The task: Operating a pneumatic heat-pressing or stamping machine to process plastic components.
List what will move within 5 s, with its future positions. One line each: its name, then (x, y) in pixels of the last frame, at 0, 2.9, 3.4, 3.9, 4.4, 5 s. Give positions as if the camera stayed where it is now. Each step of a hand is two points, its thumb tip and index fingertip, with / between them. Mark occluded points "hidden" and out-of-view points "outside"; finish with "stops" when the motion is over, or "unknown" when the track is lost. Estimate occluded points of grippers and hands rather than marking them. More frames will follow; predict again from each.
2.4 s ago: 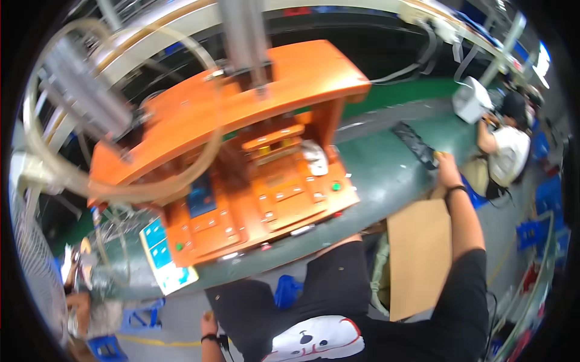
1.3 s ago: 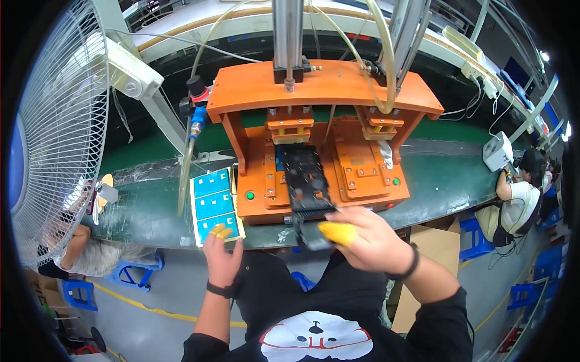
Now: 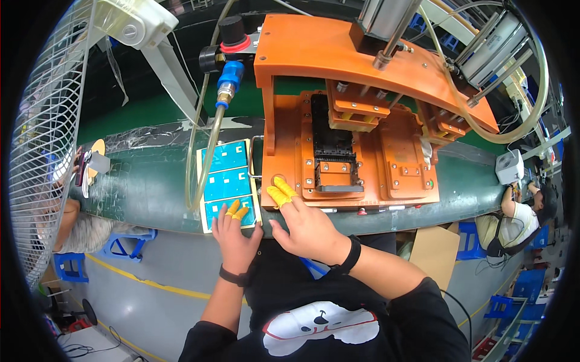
blue adhesive film: (230, 213) (309, 135) (335, 137) stops
left hand: (257, 226)/(245, 212) (267, 118)/(274, 105) (247, 255)/(248, 250) (248, 264)/(243, 258) (245, 216)/(240, 216) (234, 261)/(230, 263)
right hand: (275, 225)/(274, 194) (430, 178)/(426, 182) (357, 304)/(355, 309) (346, 297)/(338, 299) (355, 302)/(352, 302) (359, 284)/(361, 284)

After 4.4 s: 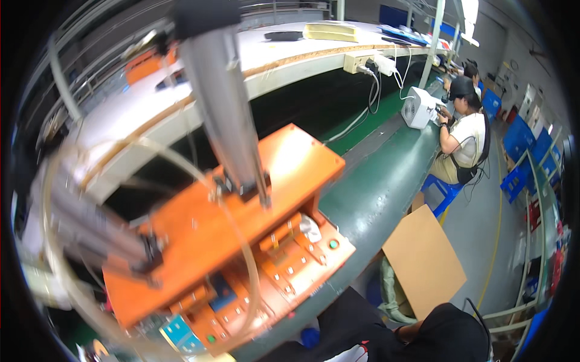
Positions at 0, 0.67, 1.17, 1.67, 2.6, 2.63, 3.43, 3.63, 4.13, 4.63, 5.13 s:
left hand: (238, 340)/(235, 341) outside outside outside (230, 356)/(224, 350) (226, 350)/(217, 343) (241, 333)/(210, 314) (245, 331)/(212, 312) (242, 327)/(222, 316) (252, 328)/(219, 312) (254, 327)/(214, 309)
right hand: (381, 332)/(381, 332) (372, 318)/(376, 315) (375, 308)/(378, 302) (375, 311)/(376, 307) (356, 250)/(358, 237) (354, 252)/(356, 238) (351, 243)/(357, 228) (348, 237)/(353, 224) (354, 235)/(356, 220) (355, 234)/(358, 224) (349, 237)/(361, 221)

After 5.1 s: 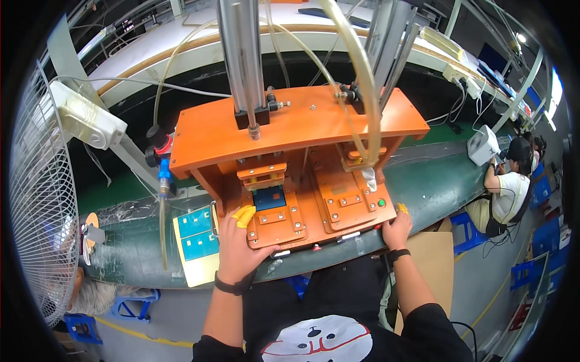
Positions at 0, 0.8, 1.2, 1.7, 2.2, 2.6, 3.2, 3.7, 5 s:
left hand: (277, 248)/(254, 211) (274, 250)/(248, 215) (274, 251)/(247, 215) (274, 253)/(248, 218) (277, 253)/(249, 217) (276, 252)/(241, 219) (276, 251)/(242, 217) (275, 251)/(235, 221) (271, 253)/(228, 221)

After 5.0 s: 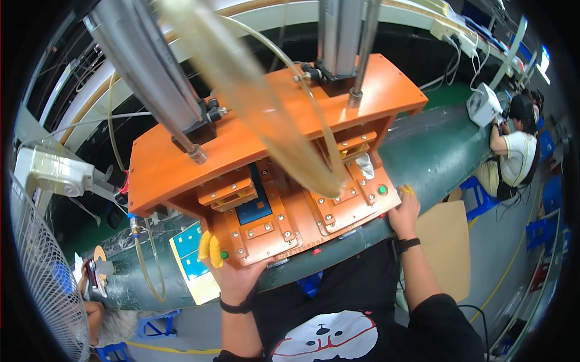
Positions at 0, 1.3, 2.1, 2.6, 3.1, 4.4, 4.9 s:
black plastic frame: hidden (399, 98) (399, 98) (398, 125) (364, 256) (235, 238) (235, 238)
blue adhesive film: (195, 264) (195, 264) (195, 264) (195, 264) (195, 264) (184, 264) (177, 261)
left hand: (270, 260)/(216, 238) (250, 265)/(196, 243) (254, 261)/(216, 235) (225, 269)/(209, 245) (222, 271)/(199, 256) (175, 259)/(177, 255) (168, 265)/(170, 261)
right hand: (390, 199)/(402, 188) (387, 201)/(398, 190) (395, 126)/(396, 112) (404, 122)/(404, 118) (455, 275)/(435, 263) (248, 300)/(224, 271) (229, 305)/(222, 287)

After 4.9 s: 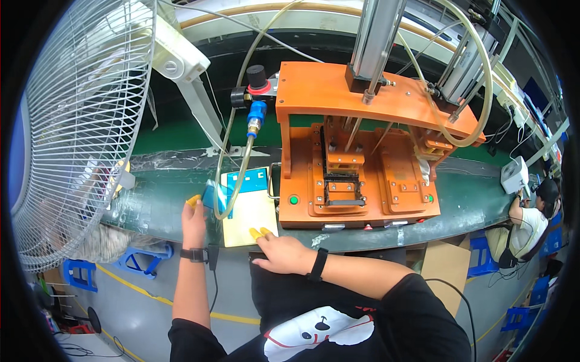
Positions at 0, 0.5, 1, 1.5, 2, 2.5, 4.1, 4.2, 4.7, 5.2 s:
black plastic frame: (341, 181) (341, 181) (352, 179) (414, 194) (461, 196) hidden hidden hidden hidden hidden
blue adhesive film: (217, 198) (197, 245) (308, 244) (323, 206) (312, 172) (305, 173) (338, 164) stops
left hand: (198, 202)/(200, 199) (174, 246)/(179, 235) (286, 244)/(293, 224) (300, 190)/(302, 177) (296, 148)/(296, 145) (279, 136)/(278, 130) (328, 222)/(315, 178) stops
right hand: (258, 258)/(258, 238) (282, 273)/(278, 253) (347, 221)/(353, 203) (416, 226)/(421, 212) (472, 228)/(468, 224) (424, 146)/(419, 150) (426, 213)/(435, 209) stops

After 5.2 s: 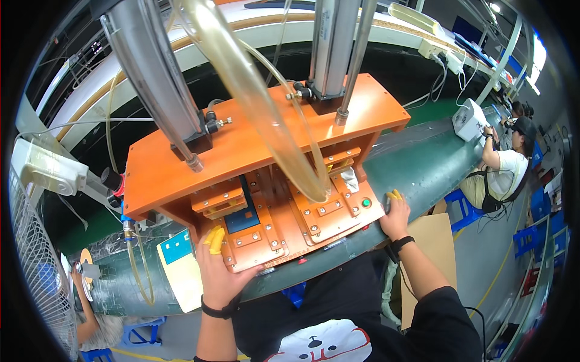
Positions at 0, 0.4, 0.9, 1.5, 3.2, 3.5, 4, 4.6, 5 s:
black plastic frame: hidden hidden (375, 113) (370, 106) (469, 184) (469, 166) (461, 154) stops
left hand: (258, 268)/(224, 233) (247, 270)/(215, 237) (248, 271)/(212, 236) (252, 275)/(213, 242) (247, 262)/(217, 234) (250, 262)/(217, 236) (253, 264)/(216, 238) (253, 263)/(220, 238) (250, 262)/(221, 231)
right hand: (381, 207)/(390, 197) (377, 207)/(386, 194) (371, 143)/(386, 136) (368, 116)/(378, 115) (461, 190)/(455, 190) (460, 171)/(464, 181) (449, 161)/(464, 172) (405, 194)/(417, 181) (383, 206)/(393, 190)

